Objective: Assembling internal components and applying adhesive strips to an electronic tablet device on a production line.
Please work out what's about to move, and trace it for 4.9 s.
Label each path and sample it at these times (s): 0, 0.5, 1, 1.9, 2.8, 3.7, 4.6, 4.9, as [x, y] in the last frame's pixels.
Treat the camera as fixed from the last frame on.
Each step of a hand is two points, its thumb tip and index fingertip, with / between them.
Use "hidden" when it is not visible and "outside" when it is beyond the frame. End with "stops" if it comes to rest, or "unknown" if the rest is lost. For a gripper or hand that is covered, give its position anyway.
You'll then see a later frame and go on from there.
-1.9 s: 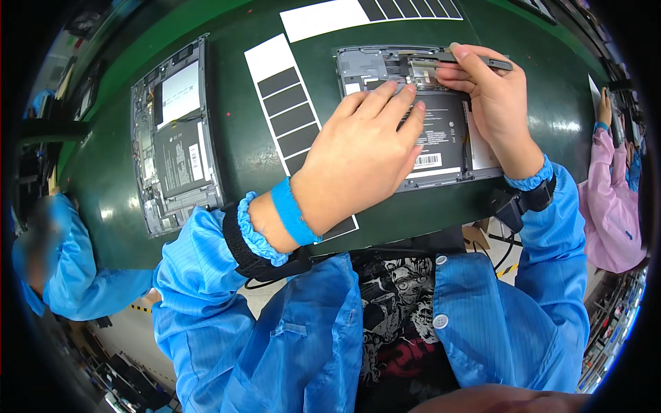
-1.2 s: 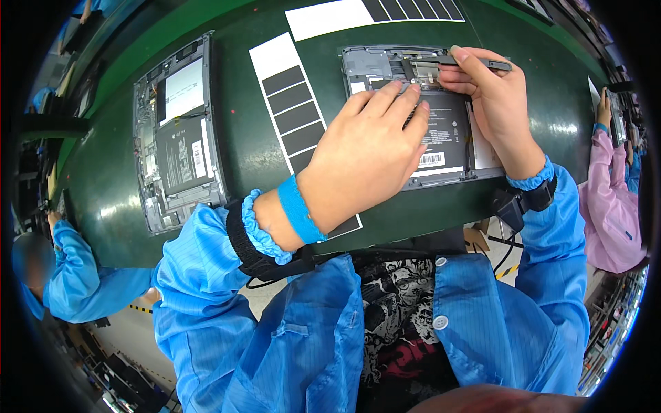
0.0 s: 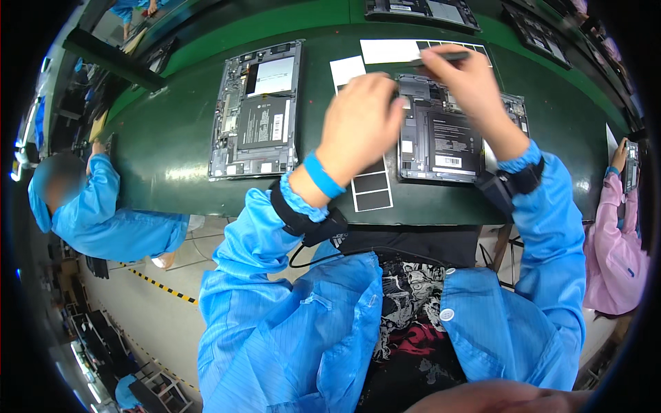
black tweezers: [439, 59] [389, 66] [388, 67] [532, 106] [526, 113] [558, 125] hidden hidden
open tablet with exposed battery: [460, 134] [460, 134] [460, 134] [460, 134] [460, 134] [460, 134] [525, 85] [492, 34]
open tablet with exposed battery: [421, 10] [421, 10] [421, 10] [421, 10] [421, 10] [421, 10] [346, 6] outside
left hand: [406, 109]/[392, 89] [382, 115]/[352, 79] [382, 115]/[351, 78] [503, 156]/[508, 119] [500, 175]/[509, 152] [483, 150]/[489, 111] [307, 5]/[296, 16] outside
right hand: [427, 54]/[423, 56] [382, 60]/[385, 61] [380, 65]/[383, 65] [526, 98]/[519, 94] [527, 108]/[520, 106] [555, 112]/[540, 102] [574, 131]/[577, 120] [544, 65]/[549, 59]

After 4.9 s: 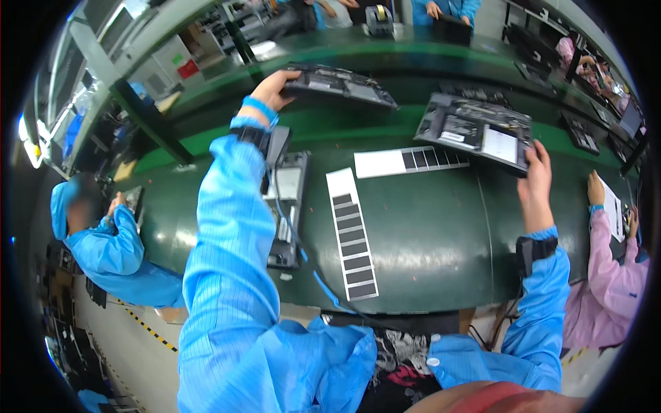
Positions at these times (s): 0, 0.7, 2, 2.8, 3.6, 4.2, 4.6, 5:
black tweezers: hidden hidden hidden [438, 143] [437, 142] [438, 143] [446, 136] [497, 175]
open tablet with exposed battery: [475, 132] [324, 105] stops
open tablet with exposed battery: [339, 87] [412, 227] [443, 233] stops
left hand: [297, 74]/[298, 76] [350, 249]/[348, 230] [200, 333]/[108, 67] [428, 182]/[412, 163] unknown
right hand: [526, 147]/[531, 139] [481, 185]/[473, 166] [507, 159]/[499, 151] [431, 140]/[431, 145] [430, 140]/[431, 144] [431, 140]/[430, 143] [437, 133]/[435, 135] [492, 166]/[488, 169]

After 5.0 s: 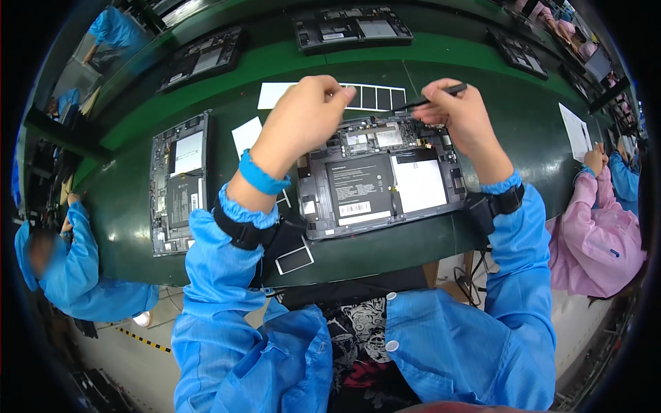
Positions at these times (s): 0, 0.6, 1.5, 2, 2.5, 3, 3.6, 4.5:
black tweezers: [434, 96] [421, 107] [421, 111] [444, 101] [276, 119] [277, 128] [398, 118] [381, 124]
left hand: [352, 92]/[338, 100] [371, 120]/[360, 130] [380, 125]/[353, 133] [289, 169]/[278, 170] [283, 182]/[252, 154] [284, 184]/[252, 155] [341, 183]/[343, 165] [358, 202]/[361, 168]
right hand: [426, 86]/[422, 90] [416, 102]/[411, 104] [413, 105]/[410, 108] [443, 91]/[434, 95] [267, 121]/[273, 120] [267, 130]/[271, 126] [387, 110]/[379, 111] [377, 119]/[371, 120]

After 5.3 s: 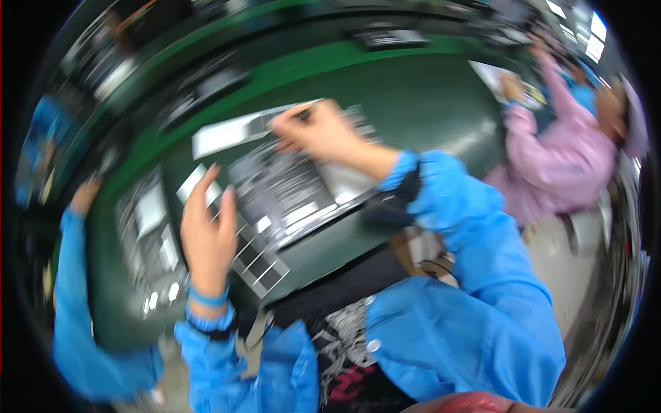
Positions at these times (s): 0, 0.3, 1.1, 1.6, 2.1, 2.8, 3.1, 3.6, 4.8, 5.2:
black tweezers: [294, 119] [214, 148] [209, 167] [338, 87] [361, 111] [360, 105] [359, 103] [379, 137] hidden hidden
open tablet with exposed battery: [308, 181] [308, 181] [308, 181] [308, 181] [308, 181] [308, 181] [308, 181] [307, 180] [215, 88] [215, 88]
open tablet with exposed battery: [387, 38] [387, 38] [387, 38] [387, 38] [387, 38] [387, 38] [387, 38] [387, 38] [150, 126] [103, 135]
left hand: [233, 197]/[216, 174] [224, 206]/[194, 190] [224, 205]/[194, 197] [231, 191]/[215, 178] [356, 185]/[352, 155] [359, 189]/[356, 163] [353, 187]/[346, 146] [269, 256]/[251, 228] [125, 145]/[125, 156] [61, 163]/[66, 164]
right hand: [273, 123]/[276, 130] [202, 158]/[210, 157] [202, 175]/[208, 171] [325, 86]/[322, 89] [356, 106]/[348, 112] unknown

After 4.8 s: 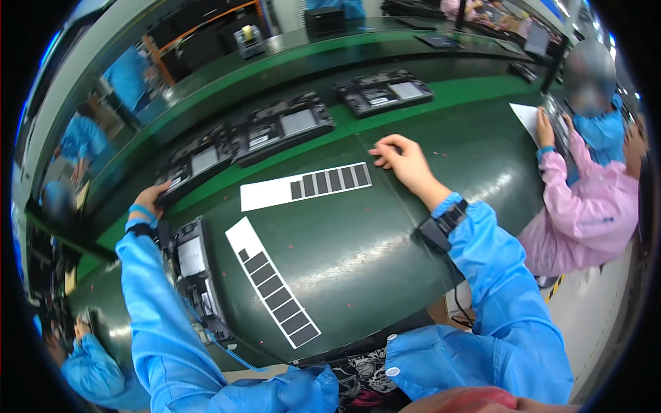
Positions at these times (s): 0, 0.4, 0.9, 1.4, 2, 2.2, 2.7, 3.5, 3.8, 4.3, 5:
black tweezers: hidden hidden hidden [378, 171] [324, 162] [326, 162] [334, 147] [393, 195] [392, 196] [390, 197] [400, 185]
open tablet with exposed battery: [194, 165] [145, 173] [357, 272] [359, 264] stops
left hand: [169, 180]/[168, 190] [101, 191]/[106, 193] [319, 330]/[304, 310] [309, 212]/[295, 199] [320, 209]/[300, 191] [321, 209]/[301, 191] [320, 209]/[301, 194] [351, 217]/[346, 224] [355, 217]/[345, 227] stops
right hand: [380, 146]/[377, 146] [373, 151]/[371, 147] [430, 244]/[426, 209] [386, 166]/[368, 172] [313, 164]/[317, 166] [314, 164]/[317, 165] [324, 147]/[322, 148] [388, 193]/[381, 191] [385, 196]/[380, 192] [383, 198]/[378, 194] [391, 185]/[386, 181]

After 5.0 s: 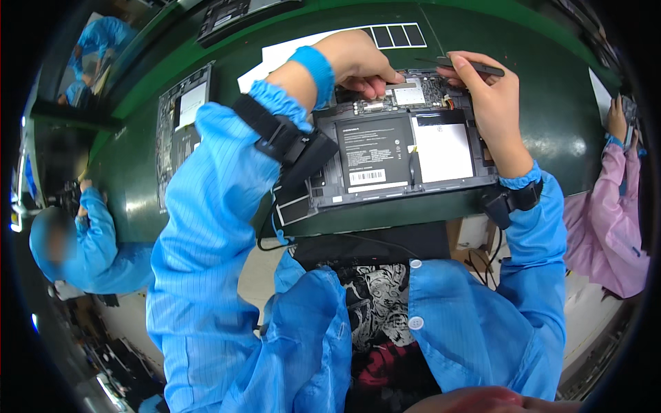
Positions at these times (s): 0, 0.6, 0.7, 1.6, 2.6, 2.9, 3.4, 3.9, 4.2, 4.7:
black tweezers: [465, 65] [331, 50] [283, 68] [286, 66] [407, 78] [409, 76] [303, 68] [281, 75] [396, 36] [489, 81]
left hand: [401, 82]/[381, 88] [290, 154]/[265, 124] [285, 139]/[257, 112] [293, 130]/[261, 103] [353, 171]/[358, 134] [375, 167]/[367, 120] [287, 116]/[262, 89] [290, 124]/[258, 91] [297, 103]/[263, 68] [467, 184]/[463, 142]
right hand: [455, 59]/[449, 55] [308, 58]/[317, 55] [275, 71]/[285, 66] [278, 66]/[279, 65] [400, 71]/[395, 72] [401, 68]/[396, 70] [291, 73]/[298, 68] [272, 81]/[278, 78] [383, 28]/[380, 28] [491, 72]/[478, 68]

